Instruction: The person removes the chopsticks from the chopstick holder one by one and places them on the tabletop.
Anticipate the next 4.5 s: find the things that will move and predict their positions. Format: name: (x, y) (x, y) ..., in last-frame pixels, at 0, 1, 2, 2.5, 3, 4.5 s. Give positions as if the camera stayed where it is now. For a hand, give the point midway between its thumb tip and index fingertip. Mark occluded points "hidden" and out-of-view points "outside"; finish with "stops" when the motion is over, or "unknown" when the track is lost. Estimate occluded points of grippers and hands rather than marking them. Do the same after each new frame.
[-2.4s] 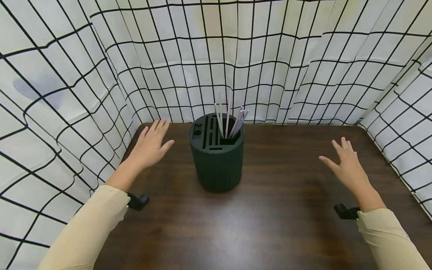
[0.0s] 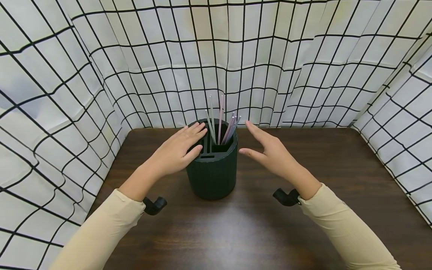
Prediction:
light blue chopstick: (233, 130) (233, 131) (237, 124) (250, 116) (289, 96) (265, 165)
right hand: (235, 136) (228, 128) (233, 114) (253, 100) (299, 76) (257, 132)

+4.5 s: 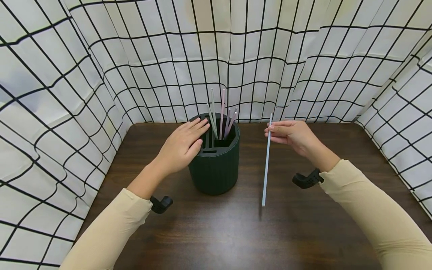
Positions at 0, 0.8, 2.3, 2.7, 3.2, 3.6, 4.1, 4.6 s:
light blue chopstick: (267, 160) (257, 177) (256, 185) stops
right hand: (259, 127) (248, 147) (246, 157) (247, 157) (248, 142) (248, 130) (238, 121) (229, 118)

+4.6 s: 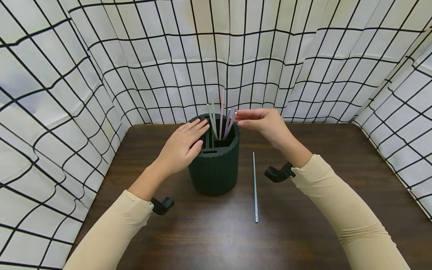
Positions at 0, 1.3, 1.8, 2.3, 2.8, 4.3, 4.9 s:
light blue chopstick: (230, 124) (232, 119) (246, 104) (275, 88) (297, 97) (268, 174) (265, 182)
right hand: (229, 119) (225, 114) (242, 92) (281, 71) (306, 73) (260, 146) (257, 154)

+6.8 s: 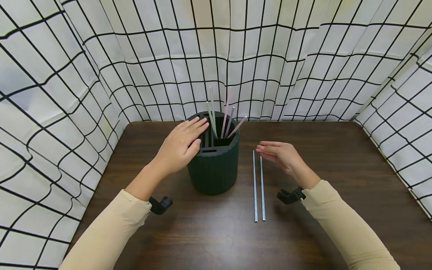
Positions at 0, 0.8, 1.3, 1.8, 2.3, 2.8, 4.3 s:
pink chopstick: (237, 127) (237, 127) (237, 127) (237, 128) (239, 125) (260, 115) (282, 166)
right hand: (252, 145) (239, 130) (233, 125) (229, 123) (236, 117) (265, 107) (274, 130)

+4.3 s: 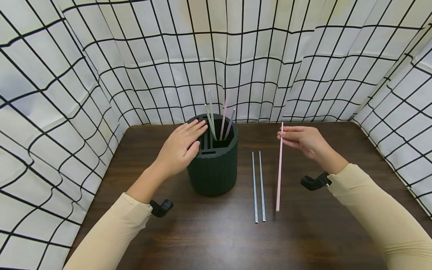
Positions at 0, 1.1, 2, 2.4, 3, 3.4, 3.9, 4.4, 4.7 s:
pink chopstick: (280, 167) (272, 184) stops
lavender chopstick: (229, 125) (229, 125) (229, 125) (229, 125) (229, 125) (229, 125) (228, 125) (233, 119) (243, 115)
right hand: (272, 131) (261, 154) (259, 147) (247, 131) (232, 121) (224, 119) (217, 122) (226, 109) (241, 102)

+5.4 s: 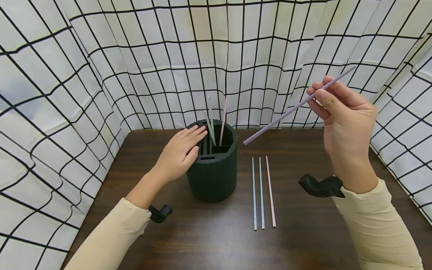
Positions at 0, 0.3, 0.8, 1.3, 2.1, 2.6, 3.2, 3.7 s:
lavender chopstick: (298, 106) (306, 109) (300, 127) (292, 149) (286, 179) (281, 189) stops
right hand: (310, 85) (317, 87) (305, 103) (291, 121) (277, 150) (269, 160) (268, 167) (268, 165)

